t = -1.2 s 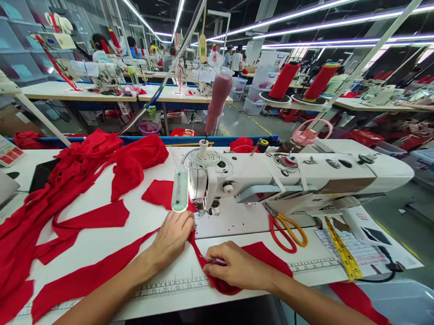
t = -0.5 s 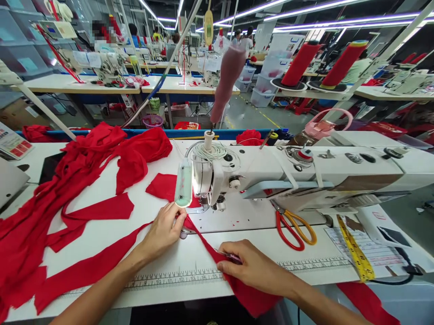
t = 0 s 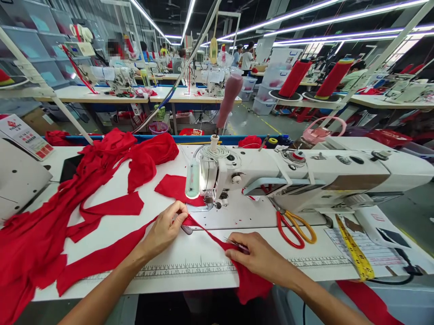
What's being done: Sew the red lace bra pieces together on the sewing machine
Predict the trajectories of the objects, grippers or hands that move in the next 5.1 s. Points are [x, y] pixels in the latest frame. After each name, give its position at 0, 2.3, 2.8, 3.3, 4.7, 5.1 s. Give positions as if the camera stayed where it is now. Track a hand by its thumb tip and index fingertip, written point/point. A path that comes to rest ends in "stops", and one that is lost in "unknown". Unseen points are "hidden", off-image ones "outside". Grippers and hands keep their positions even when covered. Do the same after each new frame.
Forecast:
long red fabric bra piece: [189, 220] hidden outside [202, 239] [200, 251] [196, 255]
small pink thread snips: [237, 246] [241, 233] [259, 221] stops
right hand: [228, 249]/[238, 256] [227, 230]/[227, 230] [241, 274]/[221, 241] [258, 234]/[261, 240] [214, 263]/[206, 248] [207, 249]/[208, 256]

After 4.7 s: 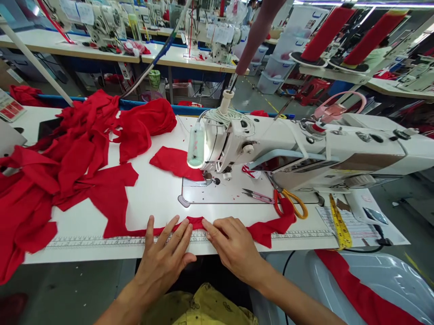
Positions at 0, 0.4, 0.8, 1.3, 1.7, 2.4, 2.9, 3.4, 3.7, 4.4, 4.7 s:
long red fabric bra piece: [196, 223] [192, 227] [199, 230] [203, 236] [195, 228] [192, 229] [188, 224] [183, 230] [182, 226] [189, 226] [188, 228]
small pink thread snips: [257, 196] [257, 196] [257, 196] [257, 196] [257, 196] [257, 196] [249, 193] [194, 223] [192, 224] [203, 221] [200, 224]
left hand: [195, 249]/[196, 228] [190, 223]/[191, 215] [194, 223]/[197, 233] [209, 229]/[203, 226] [195, 230]/[193, 231] [186, 221]/[185, 225] [184, 214]/[182, 219] [180, 219]/[181, 224] [179, 217]/[179, 224] [183, 224]/[186, 228] [182, 220]/[184, 224]
right hand: [211, 233]/[202, 220] [204, 221]/[204, 227] [204, 229]/[205, 231] [200, 244]/[196, 229] [194, 228]/[200, 228] [216, 206]/[213, 206] [256, 196]/[249, 198] [192, 226]/[199, 236] [193, 229]/[199, 236] [204, 224]/[211, 240] [200, 227]/[204, 237]

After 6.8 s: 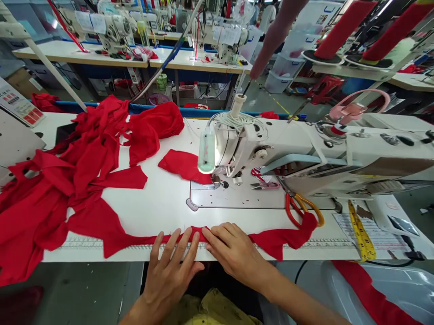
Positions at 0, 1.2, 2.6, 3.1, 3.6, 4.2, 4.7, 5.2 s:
long red fabric bra piece: [198, 234] [182, 241] [196, 217] [195, 218] [200, 220] [201, 225] stops
scissors with red and yellow handles: [298, 204] [298, 204] [296, 203] [315, 212] [326, 225] [237, 235] [237, 244] [234, 240]
left hand: [199, 257]/[199, 236] [181, 240]/[179, 238] [184, 216]/[180, 223] [180, 217]/[180, 219] [186, 217]/[187, 222] [189, 221]/[192, 223] [191, 221]/[193, 222] [191, 222]/[196, 221]
right hand: [210, 245]/[202, 233] [183, 233]/[184, 241] [306, 214]/[301, 212] [317, 214]/[326, 225] [316, 228]/[329, 228] [233, 231]/[246, 231] [230, 249]/[242, 240] [226, 244]/[239, 239]

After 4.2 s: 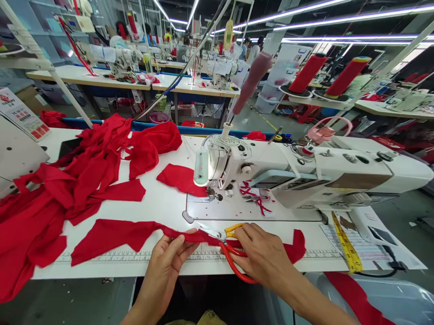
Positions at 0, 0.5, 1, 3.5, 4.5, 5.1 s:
long red fabric bra piece: [197, 237] [195, 233] [195, 237] [201, 215] [211, 234] [202, 232]
scissors with red and yellow handles: [231, 246] [230, 254] [227, 250] [255, 245] [264, 247] [274, 225]
right hand: [227, 242]/[239, 241] [224, 258]/[235, 250] [220, 254]/[233, 250] [256, 242]/[253, 240] [270, 246]/[266, 246] [276, 227]/[271, 217]

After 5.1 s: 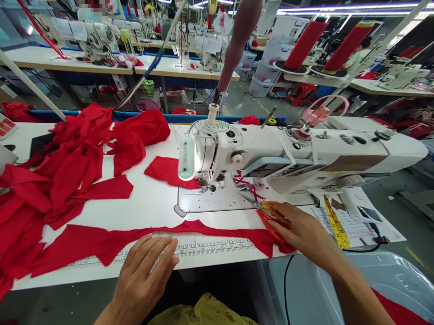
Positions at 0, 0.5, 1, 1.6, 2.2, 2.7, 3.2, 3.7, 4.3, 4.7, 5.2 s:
scissors with red and yellow handles: [267, 213] [299, 209] [305, 216] stops
left hand: [173, 252]/[179, 240] [170, 221]/[181, 218] [180, 223]/[187, 222] [177, 228]/[185, 222] [176, 236]/[184, 222] [176, 240]/[184, 221] [177, 240]/[184, 221] [177, 233]/[188, 221] [200, 256]/[201, 230] [201, 257]/[200, 235] [153, 250]/[153, 232]
right hand: [269, 215]/[264, 205] [300, 209]/[292, 204] [204, 223]/[197, 223] [207, 231]/[199, 224] [213, 235]/[201, 223] [213, 235]/[200, 221] [213, 236]/[199, 221] [214, 236]/[200, 221] [282, 235]/[266, 225] [238, 221]/[217, 216] [212, 230]/[195, 227]

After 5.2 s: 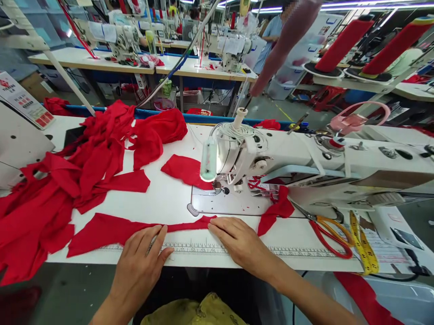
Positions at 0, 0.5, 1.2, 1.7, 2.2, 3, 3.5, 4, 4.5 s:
long red fabric bra piece: [200, 223] [205, 241] [201, 252] [199, 252] [200, 251] [216, 213] [214, 207] [208, 202] [209, 199]
left hand: [167, 245]/[168, 227] [204, 266]/[205, 245] [198, 274]/[199, 257] [196, 273]/[197, 258] [195, 268]/[198, 256] [189, 231]/[198, 213] [199, 212]/[198, 208] [200, 179]/[203, 181] [205, 176]/[202, 181]
right hand: [225, 233]/[208, 228] [218, 256]/[205, 249] [211, 262]/[206, 247] [210, 261]/[204, 247] [211, 261]/[205, 247] [245, 214]/[227, 207] [226, 206]/[218, 198] [217, 200]/[211, 203] [219, 198]/[213, 198]

